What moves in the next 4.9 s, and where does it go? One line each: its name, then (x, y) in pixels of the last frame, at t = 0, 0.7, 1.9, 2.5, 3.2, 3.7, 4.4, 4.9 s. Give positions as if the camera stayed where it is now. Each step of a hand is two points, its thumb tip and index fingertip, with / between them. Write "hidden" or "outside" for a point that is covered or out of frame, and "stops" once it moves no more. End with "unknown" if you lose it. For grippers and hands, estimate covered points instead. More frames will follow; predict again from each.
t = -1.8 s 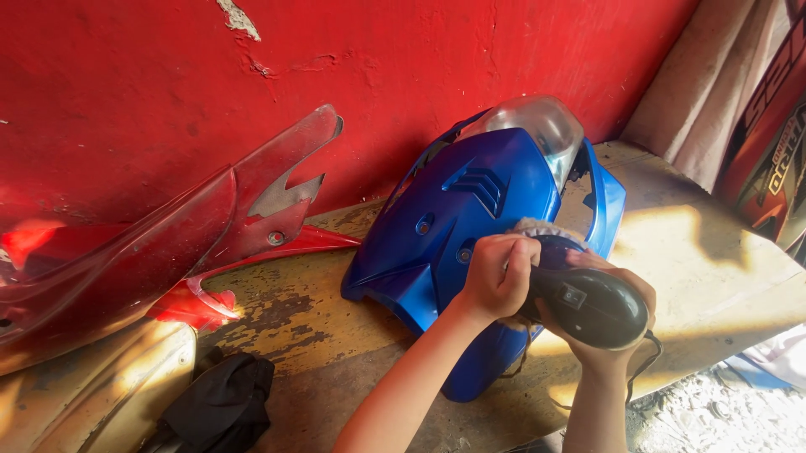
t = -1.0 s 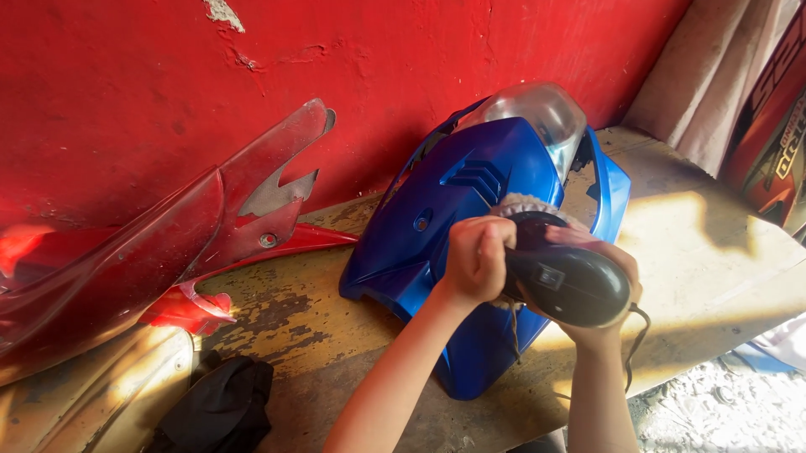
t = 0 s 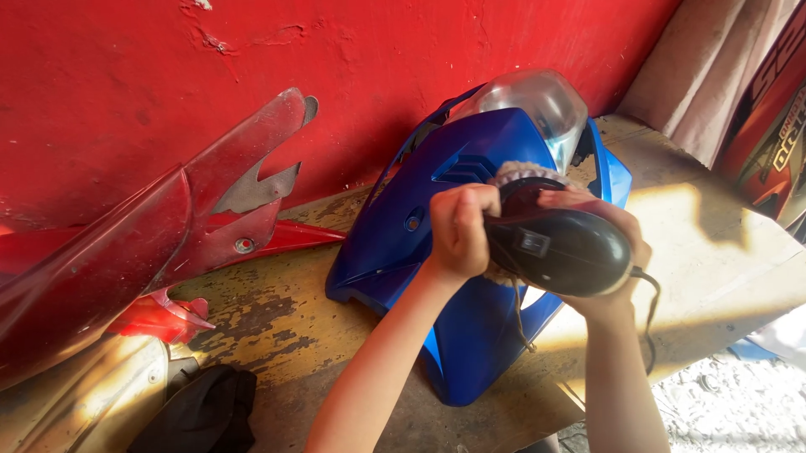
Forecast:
black electric polisher with wool pad: (547, 237) (586, 208) (578, 157) (543, 157) (543, 155) (527, 158) (511, 175) (468, 193)
left hand: (475, 191)/(484, 221) (517, 155)/(526, 185) (514, 85)/(513, 134) (466, 92)/(482, 139) (472, 84)/(489, 125) (451, 89)/(467, 135) (434, 110)/(449, 151) (380, 143)/(413, 178)
right hand: (517, 267)/(579, 206) (554, 242)/(639, 172) (551, 178)/(620, 117) (516, 177)/(581, 114) (512, 171)/(581, 115) (494, 174)/(559, 116) (484, 196)/(549, 137) (448, 215)/(493, 146)

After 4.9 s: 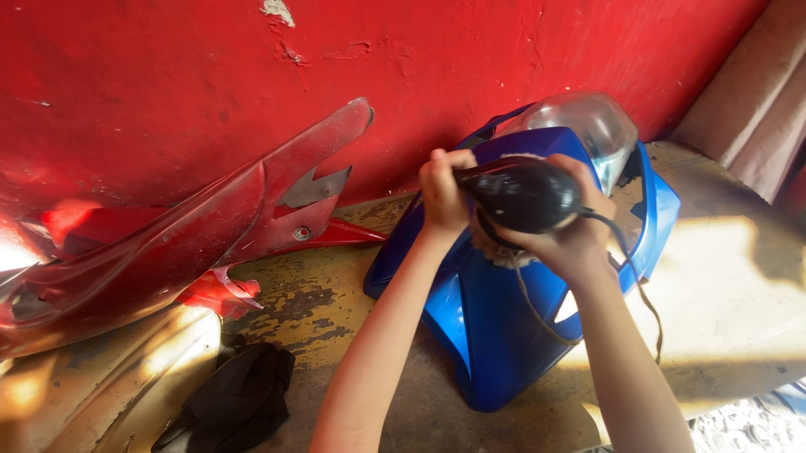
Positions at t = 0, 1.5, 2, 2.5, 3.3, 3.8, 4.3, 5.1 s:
black electric polisher with wool pad: (518, 204) (655, 389) (632, 428) (691, 437) (712, 430) (730, 424) (668, 372) (599, 339)
blue scooter front fairing with headlight: (519, 237) (518, 239) (512, 242) (534, 226) (555, 235) (549, 244) stops
left hand: (438, 151)/(464, 186) (390, 292)/(407, 290) (379, 288)/(397, 291) (393, 238)/(408, 236) (411, 250)/(420, 251) (402, 263)/(415, 259) (422, 290)/(418, 268) (526, 319)/(513, 336)
right hand: (497, 223)/(546, 160) (638, 407)/(720, 391) (634, 451)/(649, 425) (763, 444)/(722, 424) outside/(765, 415) (697, 444)/(793, 408) (621, 390)/(733, 344) (600, 349)/(615, 317)

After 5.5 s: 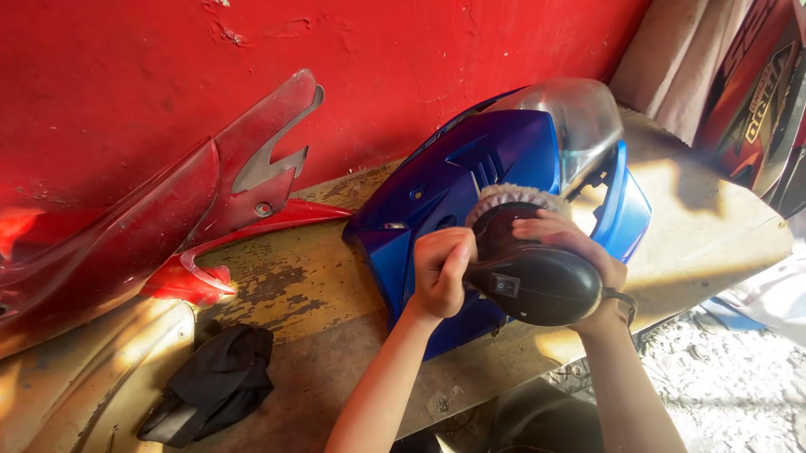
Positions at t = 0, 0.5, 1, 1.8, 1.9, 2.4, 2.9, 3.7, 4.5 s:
black electric polisher with wool pad: (529, 262) (523, 284) (525, 299) (495, 345) (512, 346) (490, 336) (495, 352) (471, 352) (545, 356)
left hand: (465, 246)/(454, 266) (463, 268)/(451, 288) (476, 291)/(467, 306) (438, 360)/(430, 365) (457, 362)/(448, 370) (429, 344)/(427, 355) (434, 360)/(436, 366) (406, 368)/(415, 374) (485, 370)/(477, 378)
right hand: (518, 275)/(539, 237) (519, 292)/(540, 264) (542, 298)/(550, 279) (517, 366)/(514, 346) (534, 365)/(533, 345) (503, 351)/(505, 325) (515, 365)/(510, 342) (483, 358)/(479, 343) (556, 370)/(554, 348)

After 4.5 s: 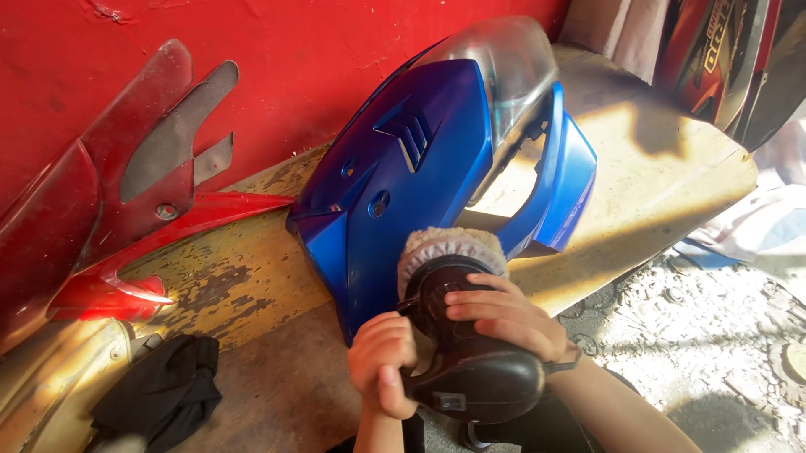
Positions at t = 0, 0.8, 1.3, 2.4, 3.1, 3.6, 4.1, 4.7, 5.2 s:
black electric polisher with wool pad: (466, 333) (549, 289) (569, 291) (635, 283) (669, 257) (691, 236) (696, 220) (695, 188) (716, 166)
left hand: (395, 359)/(398, 364) (497, 293)/(478, 309) (511, 289)/(489, 303) (607, 274)/(576, 287) (655, 250)/(635, 253) (714, 207)/(685, 215) (757, 175)/(729, 188) (772, 131)/(735, 145) (801, 93)/(746, 115)
right hand: (481, 345)/(477, 323) (550, 303)/(558, 282) (584, 299)/(594, 277) (636, 284)/(647, 274) (614, 278)/(710, 248) (619, 240)/(680, 200) (626, 223)/(657, 200) (631, 191)/(671, 175) (663, 171)/(702, 152)

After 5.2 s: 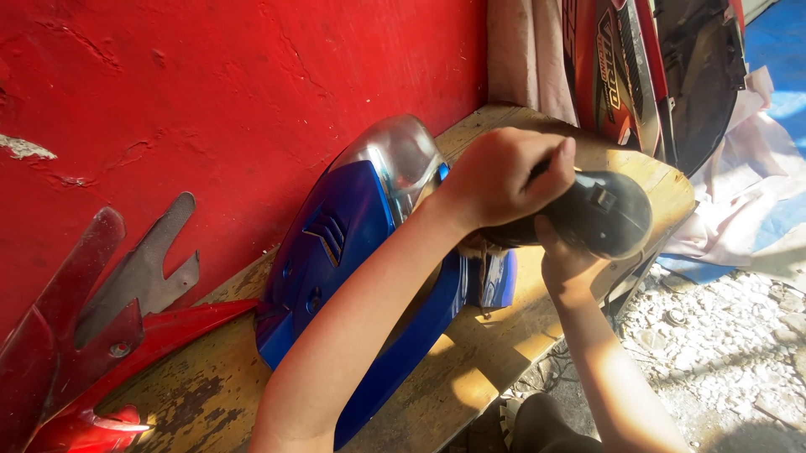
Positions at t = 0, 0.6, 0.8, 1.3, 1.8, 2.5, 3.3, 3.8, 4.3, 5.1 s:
black electric polisher with wool pad: (567, 211) (559, 187) (572, 210) (590, 229) (606, 240) (625, 267) (640, 286) (638, 292) (627, 302) (593, 255)
left hand: (574, 153)/(555, 172) (554, 127)/(536, 150) (575, 151)/(555, 174) (615, 170)/(586, 188) (636, 179)/(600, 198) (674, 218)/(639, 229) (686, 243)/(648, 256) (672, 252)/(643, 263) (661, 275)/(622, 278) (595, 209)/(588, 217)
right hand: (539, 217)/(573, 190) (528, 199)/(561, 169) (542, 223)/(573, 190) (565, 236)/(594, 208) (571, 241)/(588, 222) (589, 267)/(615, 252) (613, 274)/(638, 263) (609, 277)/(640, 266) (600, 283)/(640, 265) (559, 256)/(597, 232)

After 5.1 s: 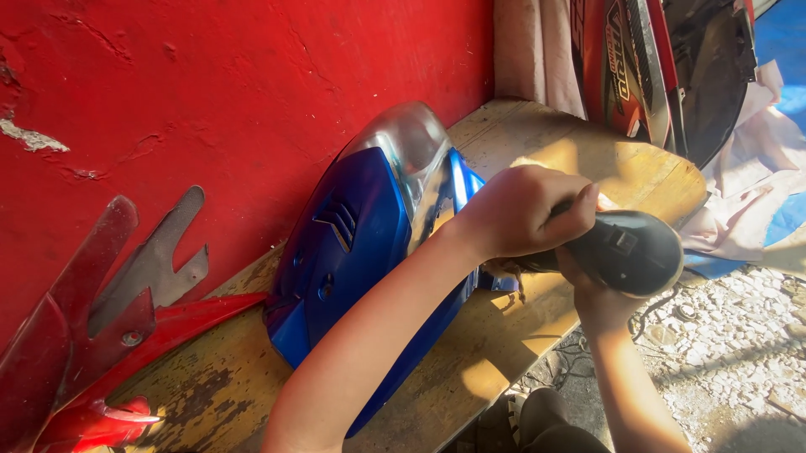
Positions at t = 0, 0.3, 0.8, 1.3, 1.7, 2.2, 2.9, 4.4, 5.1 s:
black electric polisher with wool pad: (592, 244) (568, 203) (554, 170) (533, 162) (478, 154) (430, 151) (446, 195) (401, 266) (392, 301)
left hand: (592, 197)/(587, 206) (552, 156)/(539, 171) (538, 108)/(521, 135) (501, 100)/(491, 129) (416, 85)/(421, 122) (350, 92)/(368, 131) (381, 152)/(397, 174) (320, 236)/(345, 249) (317, 290)/(333, 305)
right hand: (560, 248)/(597, 224) (544, 203)/(589, 174) (531, 175)/(572, 148) (502, 174)/(549, 134) (456, 173)/(494, 120) (408, 174)/(460, 99) (425, 217)/(475, 148) (402, 289)/(444, 221) (403, 313)/(437, 267)

